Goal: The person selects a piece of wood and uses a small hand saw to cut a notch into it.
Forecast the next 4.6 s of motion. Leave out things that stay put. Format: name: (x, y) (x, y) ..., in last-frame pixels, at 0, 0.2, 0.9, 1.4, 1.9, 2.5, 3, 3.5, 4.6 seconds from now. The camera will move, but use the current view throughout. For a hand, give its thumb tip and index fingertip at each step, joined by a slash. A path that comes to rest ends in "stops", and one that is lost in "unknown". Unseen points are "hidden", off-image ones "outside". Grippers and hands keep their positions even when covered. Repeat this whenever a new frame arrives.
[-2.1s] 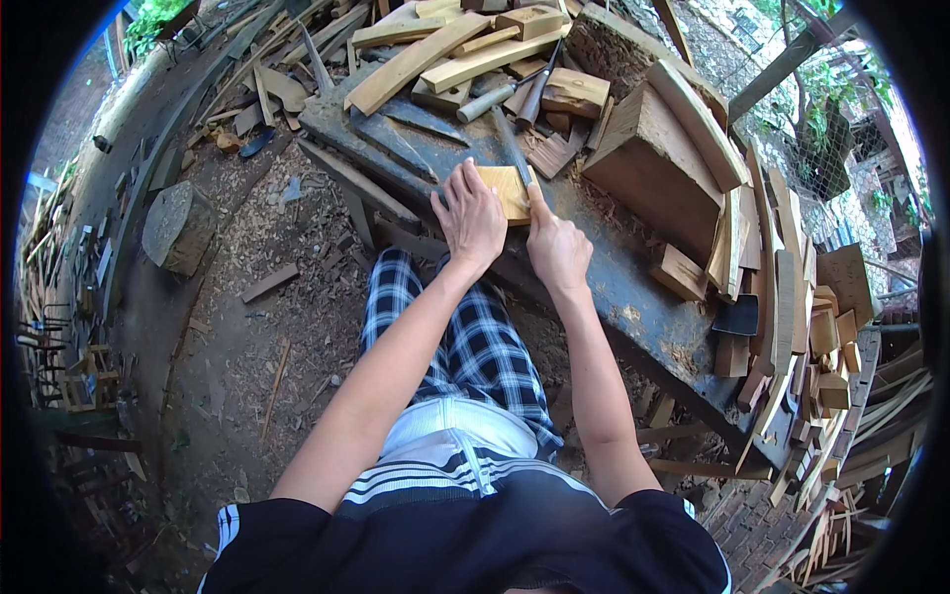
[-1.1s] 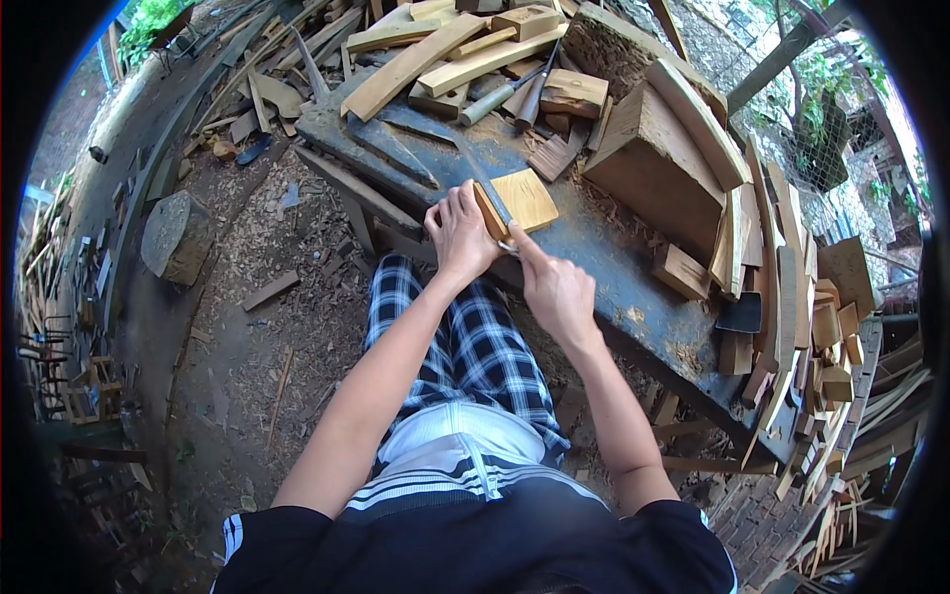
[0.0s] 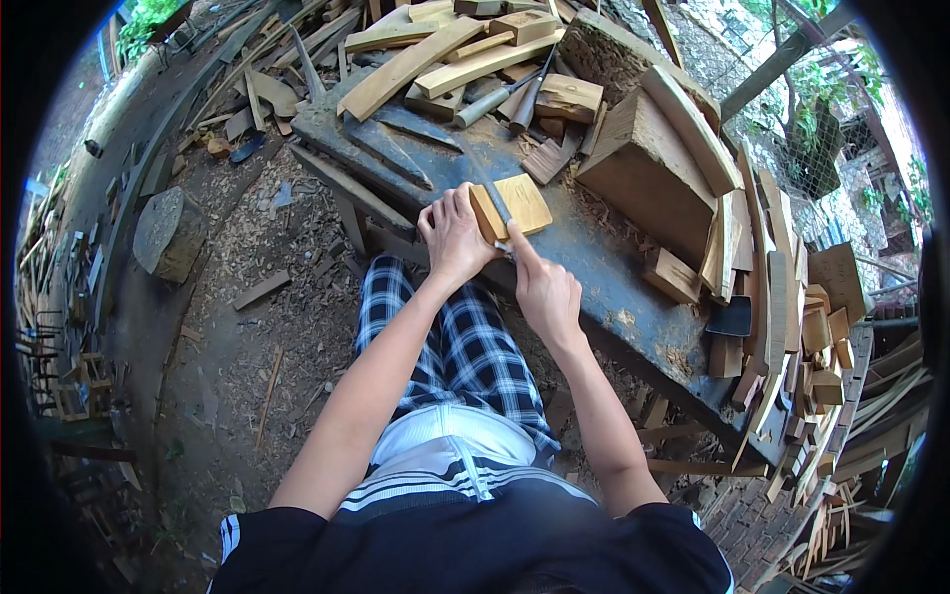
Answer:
flat metal hand file: (491, 190) (511, 161) (536, 191) (523, 197) (522, 189) (530, 188) (473, 180) (501, 183) (485, 167)
left hand: (504, 246)/(467, 184) (503, 248)/(461, 182) (508, 242)/(460, 165) (491, 199)/(482, 174) (491, 195)/(484, 173) (510, 246)/(475, 171) (507, 244)/(469, 178) stops
right hand: (526, 254)/(518, 223) (544, 232)/(538, 202) (561, 239)/(558, 210) (552, 265)/(547, 234) (550, 252)/(547, 220) (539, 248)/(538, 215) (522, 251)/(512, 222) (527, 235)/(521, 209) (521, 233)/(515, 209)

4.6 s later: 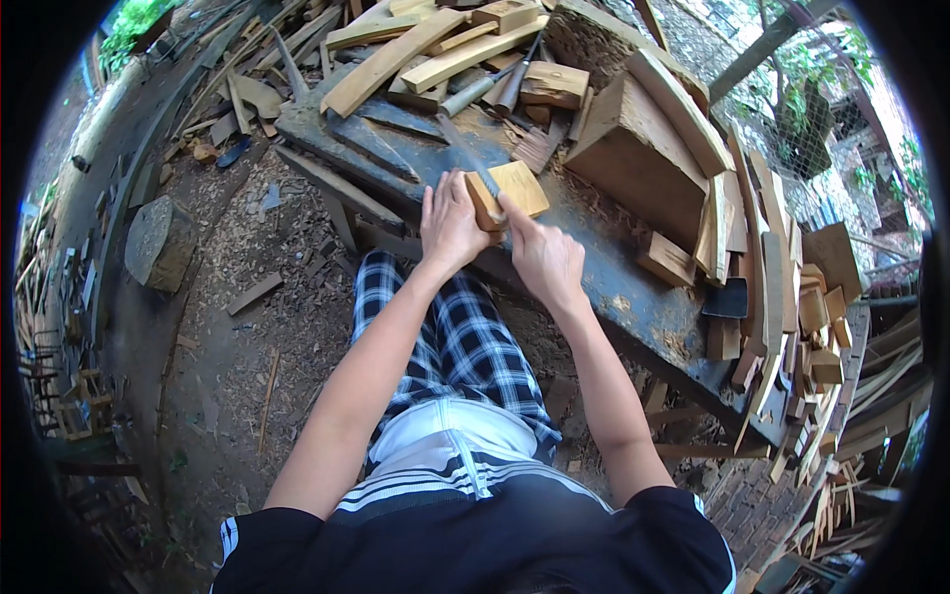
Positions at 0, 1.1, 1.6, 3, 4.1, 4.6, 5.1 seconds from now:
flat metal hand file: (472, 159) (497, 158) (498, 161) (511, 152) (505, 187) (517, 162) (514, 161)
right hand: (511, 223)/(504, 200) (528, 218)/(517, 191) (525, 218)/(513, 191) (540, 218)/(535, 190) (541, 249)/(533, 217) (544, 233)/(540, 204) (539, 232)/(533, 203)

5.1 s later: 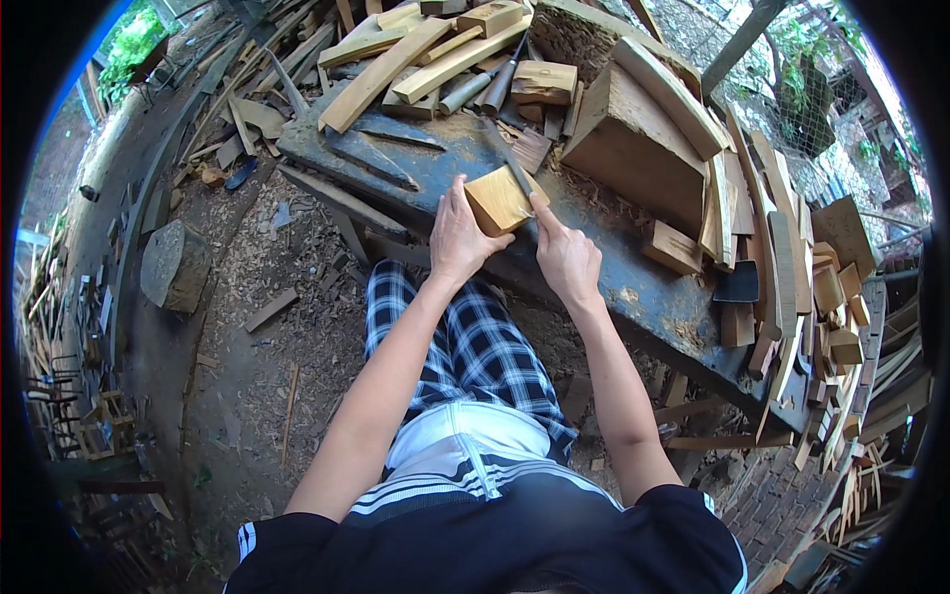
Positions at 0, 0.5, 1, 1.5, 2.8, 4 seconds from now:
flat metal hand file: (509, 160) (492, 164) (477, 170) (484, 171) (485, 177) (501, 181)
right hand: (541, 229)/(532, 200) (524, 219)/(517, 196) (513, 228)/(504, 202) (517, 223)/(508, 200) (517, 226)/(507, 203) (537, 240)/(527, 210)

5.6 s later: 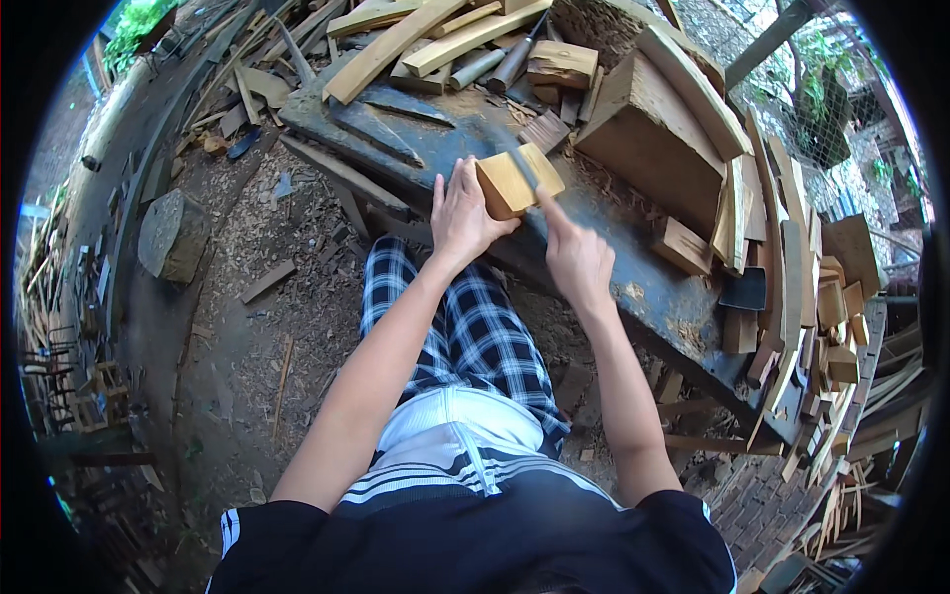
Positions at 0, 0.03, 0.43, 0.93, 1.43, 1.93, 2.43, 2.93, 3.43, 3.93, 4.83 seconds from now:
flat metal hand file: (521, 163) (523, 144) (486, 169) (480, 168) (491, 166) (510, 168) (521, 166) (530, 155) (538, 144) (542, 141) (528, 135)
right hand: (549, 228)/(539, 196) (555, 214)/(547, 185) (537, 240)/(525, 208) (530, 246)/(518, 210) (537, 235)/(527, 202) (548, 229)/(539, 199) (554, 226)/(547, 194) (557, 225)/(550, 191) (567, 215)/(561, 184) (566, 210)/(562, 179) (555, 198)/(548, 172)

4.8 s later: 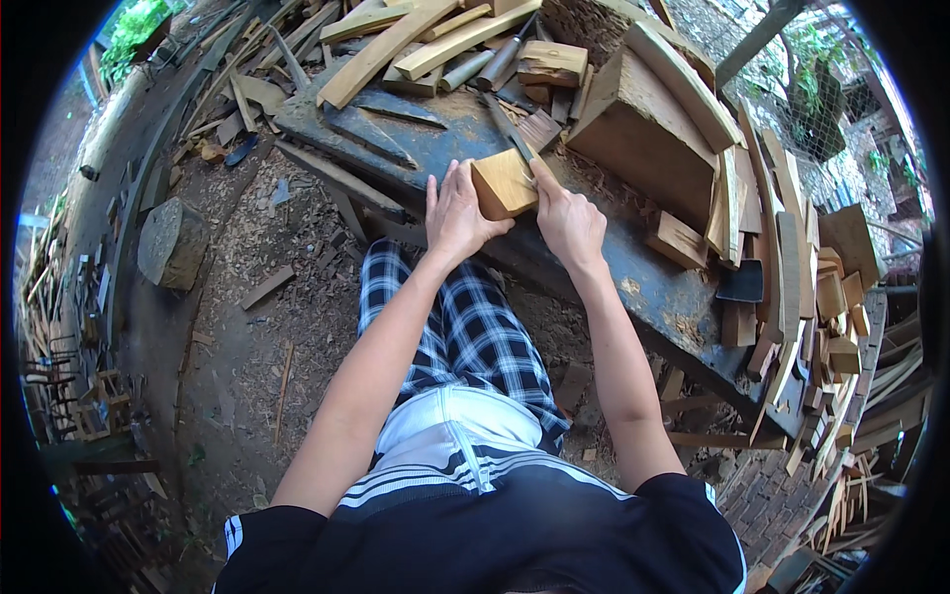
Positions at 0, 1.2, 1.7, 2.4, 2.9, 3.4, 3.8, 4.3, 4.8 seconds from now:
yellowish wooden block: (508, 183) (509, 180) (510, 183) (508, 186) (507, 181) (525, 204) (529, 197) (499, 201) (504, 184)
flat metal hand file: (511, 132) (480, 172) (507, 169) (523, 143) (529, 148) (567, 167) (555, 134) (517, 140) (518, 139)
left hand: (507, 226)/(463, 159) (507, 225)/(462, 160) (505, 227)/(463, 161) (508, 228)/(465, 164) (513, 229)/(461, 168) (522, 247)/(476, 188) (535, 237)/(509, 165) (501, 193)/(459, 167) (507, 180)/(484, 139)
right hand: (541, 194)/(532, 168) (527, 224)/(515, 195) (542, 222)/(534, 193) (550, 207)/(543, 179) (559, 203)/(555, 178) (573, 198)/(570, 180) (573, 207)/(577, 183) (552, 216)/(558, 188) (551, 216)/(558, 190)

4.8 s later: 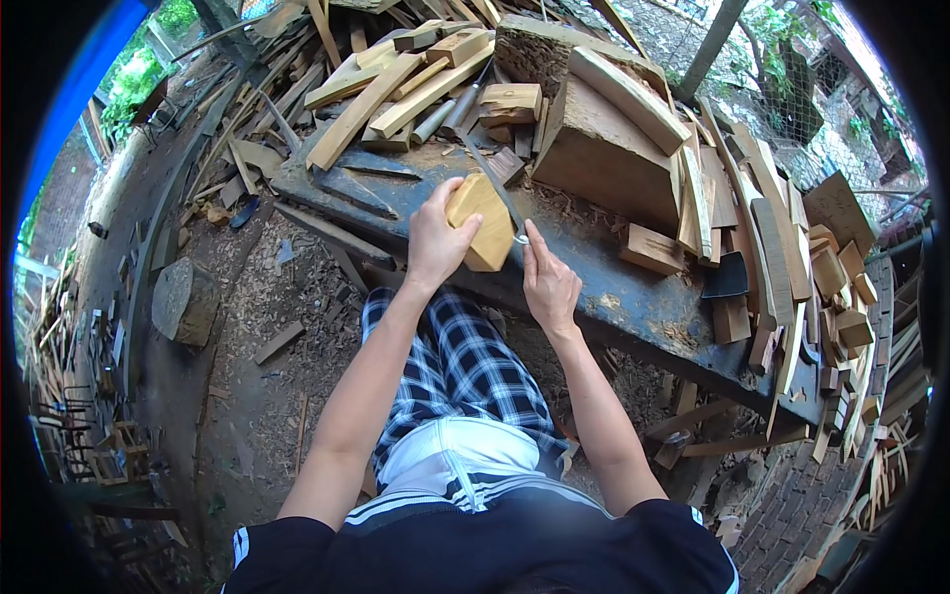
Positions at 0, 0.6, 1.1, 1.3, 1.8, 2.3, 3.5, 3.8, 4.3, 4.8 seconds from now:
flat metal hand file: (491, 180) (507, 214) (478, 204) (470, 223) (500, 217) (497, 214) (503, 204) (503, 203) (497, 214) (501, 206)
left hand: (484, 218)/(460, 183) (469, 245)/(507, 216) (448, 214)/(416, 199) (443, 204)/(429, 193) (481, 199)/(454, 178) (457, 189)/(450, 175) (466, 190)/(460, 174) (465, 191)/(460, 175) (468, 190)/(468, 175) (480, 236)/(484, 191)
right hand: (530, 247)/(534, 221) (527, 245)/(523, 224) (512, 281)/(510, 252) (511, 282)/(507, 251) (522, 273)/(517, 247) (511, 263)/(505, 237) (518, 252)/(513, 231) (516, 253)/(512, 232) (516, 261)/(512, 237) (524, 254)/(519, 233)

